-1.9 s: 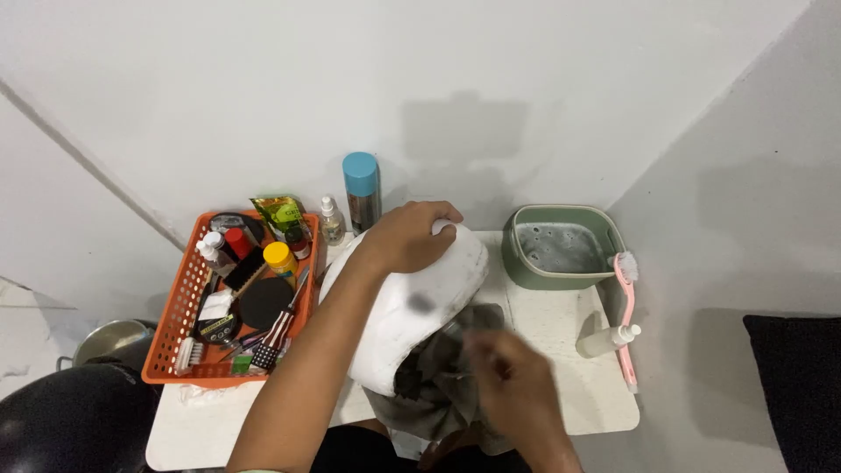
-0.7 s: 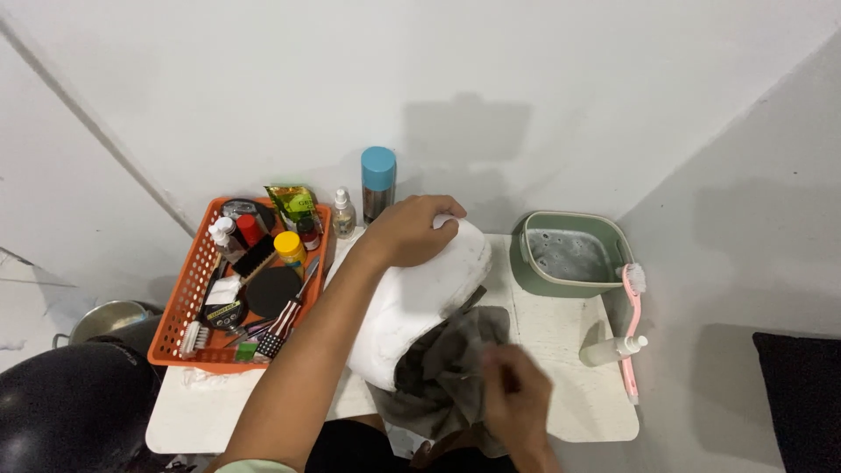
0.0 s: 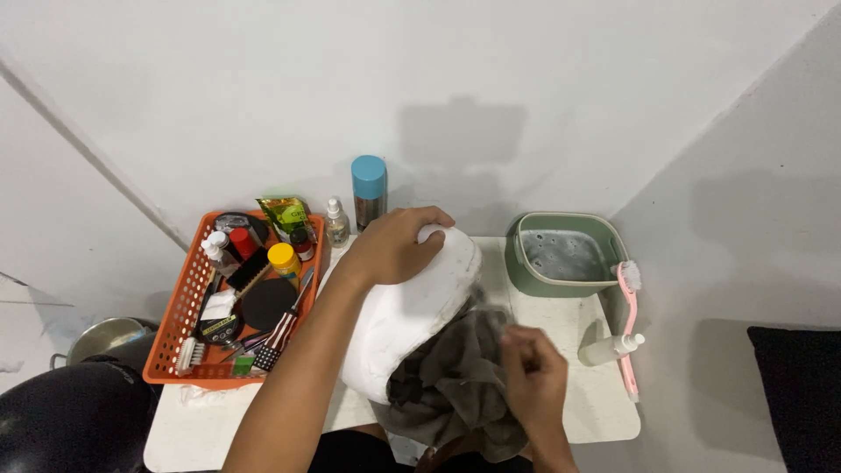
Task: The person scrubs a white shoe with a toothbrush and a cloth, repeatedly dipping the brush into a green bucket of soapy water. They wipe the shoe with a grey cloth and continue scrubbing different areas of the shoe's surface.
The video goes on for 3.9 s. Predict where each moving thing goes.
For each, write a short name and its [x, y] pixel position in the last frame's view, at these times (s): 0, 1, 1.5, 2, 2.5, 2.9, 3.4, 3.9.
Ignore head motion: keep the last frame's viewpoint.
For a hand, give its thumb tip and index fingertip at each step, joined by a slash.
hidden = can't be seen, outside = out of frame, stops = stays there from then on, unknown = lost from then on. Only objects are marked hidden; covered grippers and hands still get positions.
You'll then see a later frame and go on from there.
clear toothbrush with dark bristles: [497, 326] [468, 363] [479, 341] [495, 327] [484, 336] [478, 355] [498, 336] [507, 335]
left hand: [438, 232]/[451, 227] [449, 241]/[463, 235] stops
right hand: [495, 348]/[490, 345] [478, 373]/[470, 368] [493, 363]/[483, 354] [499, 347]/[494, 338] [491, 354]/[484, 340] [484, 370]/[478, 369] [502, 353]/[500, 350] [514, 348]/[509, 347]

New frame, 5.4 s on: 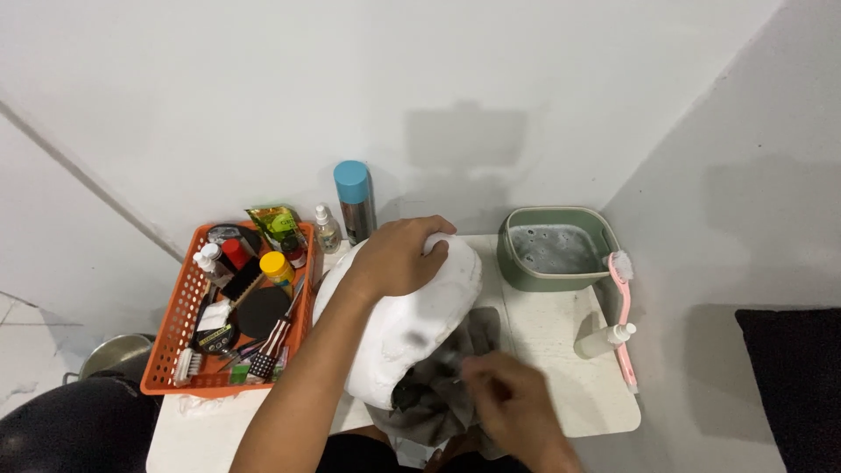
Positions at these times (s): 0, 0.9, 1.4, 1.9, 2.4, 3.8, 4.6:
clear toothbrush with dark bristles: [457, 363] [460, 370] [453, 372] [460, 365] [488, 330] [501, 330] [493, 330]
right hand: [471, 375]/[463, 374] [472, 375]/[464, 372] [465, 383]/[457, 377] [469, 372]/[464, 374] [495, 343]/[491, 341] stops

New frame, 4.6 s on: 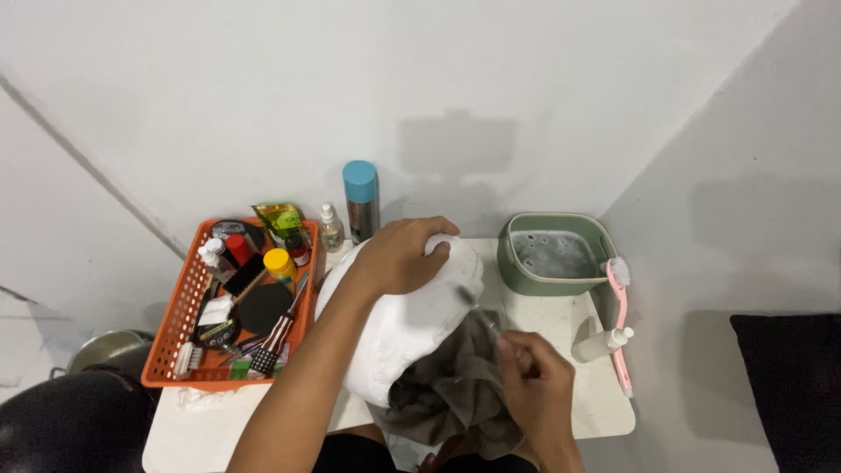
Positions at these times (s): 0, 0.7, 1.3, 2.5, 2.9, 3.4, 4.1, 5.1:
white shoe: [398, 313] [404, 308] [409, 297] [411, 296] [414, 304] [418, 309] stops
clear toothbrush with dark bristles: [494, 330] [470, 353] [492, 344] [480, 339] [488, 334] [448, 373] [503, 348] [498, 348]
left hand: [441, 244]/[455, 234] [454, 241]/[464, 228] [470, 232]/[461, 231] [460, 231]/[464, 226] [480, 248]/[480, 231] [481, 248]/[475, 239] [484, 251]/[476, 256] [478, 247]/[472, 242]
right hand: [501, 344]/[498, 343] [482, 364]/[481, 366] [498, 348]/[494, 358] [482, 340]/[489, 356] [487, 337]/[494, 346] [452, 378]/[455, 388] [495, 362]/[497, 368] [506, 361]/[495, 362]

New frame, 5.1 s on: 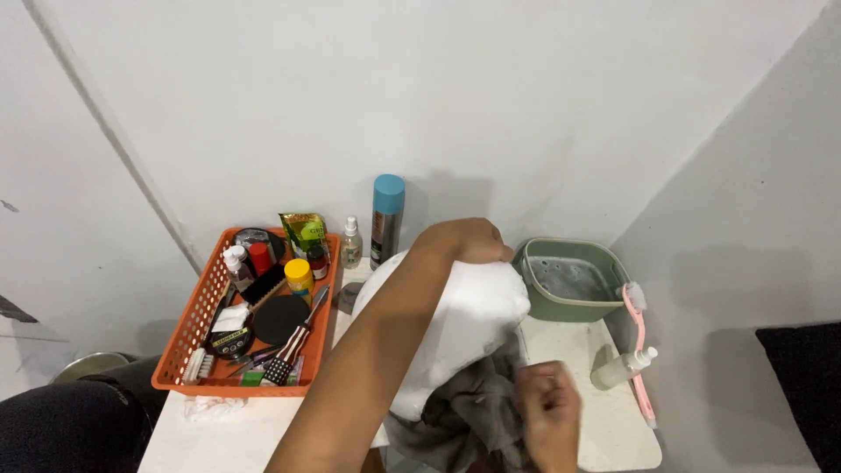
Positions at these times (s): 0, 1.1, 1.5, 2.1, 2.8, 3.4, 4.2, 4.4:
clear toothbrush with dark bristles: [522, 367] [531, 357] [493, 382] [506, 367] [504, 372] [505, 386] [520, 372] [491, 396]
right hand: [530, 380]/[520, 381] [535, 367]/[534, 378] [495, 387]/[495, 393] [506, 372]/[511, 385] [504, 380]/[506, 387] [509, 391]/[506, 395] [522, 392]/[515, 386] [498, 399]/[504, 409]

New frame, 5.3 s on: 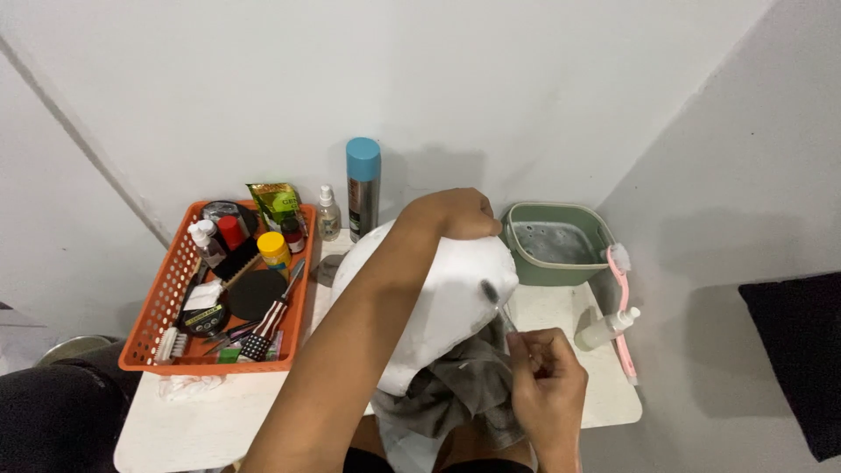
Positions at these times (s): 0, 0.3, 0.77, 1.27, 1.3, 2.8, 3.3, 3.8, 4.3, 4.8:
clear toothbrush with dark bristles: [510, 326] [485, 341] [488, 346] [489, 354] [498, 349] [515, 323] [492, 349] [477, 364] [478, 360] [484, 359]
left hand: [488, 231]/[486, 235] [487, 229]/[483, 232] [485, 228]/[486, 228] [485, 224]/[482, 219] [485, 223]/[482, 218] [479, 223]/[479, 216] [484, 225]/[482, 218] [486, 230]/[486, 232] [489, 230]/[487, 220] [478, 223]/[479, 216]
right hand: [513, 338]/[517, 352] [482, 353]/[486, 362] [485, 373]/[494, 383] [487, 367]/[497, 382] [503, 358]/[504, 370] [520, 341]/[512, 343] [497, 359]/[491, 360] [486, 369]/[493, 375] [478, 364]/[486, 373] [484, 362]/[483, 369]

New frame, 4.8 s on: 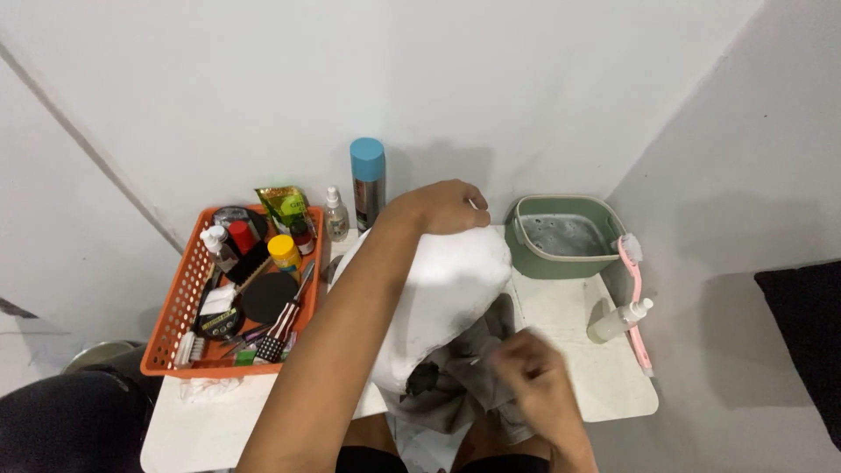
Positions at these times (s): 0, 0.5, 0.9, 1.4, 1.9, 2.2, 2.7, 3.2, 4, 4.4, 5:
clear toothbrush with dark bristles: [493, 355] [531, 311] [558, 272] [562, 279] stops
grey cloth: [463, 381] [463, 381] [463, 381] [500, 381] [485, 337] [466, 371] [502, 305] [486, 307] [496, 368] [503, 360] [503, 360]
translucent spray bottle with white nozzle: [618, 321] [618, 321] [618, 321] [618, 321] [618, 321] [618, 321] [618, 321] [618, 321] [618, 321] [618, 321] [541, 321]
left hand: [483, 219]/[484, 211] [487, 225]/[487, 215] [504, 233]/[491, 216] [495, 229]/[495, 220] [496, 229]/[490, 222] [494, 225]/[487, 218] [500, 224]/[478, 226] [507, 227]/[480, 229] [510, 244]/[498, 233] [505, 236]/[491, 218] [504, 233]/[499, 227]
right hand: [494, 357]/[493, 363] [537, 321]/[535, 331] [559, 284]/[564, 281] [529, 356]/[513, 350] [458, 345]/[458, 348] [387, 428]/[372, 412] [499, 323]/[509, 283] [485, 329]/[494, 289] [508, 316]/[514, 299] [602, 330]/[672, 319] [531, 335]/[556, 284]

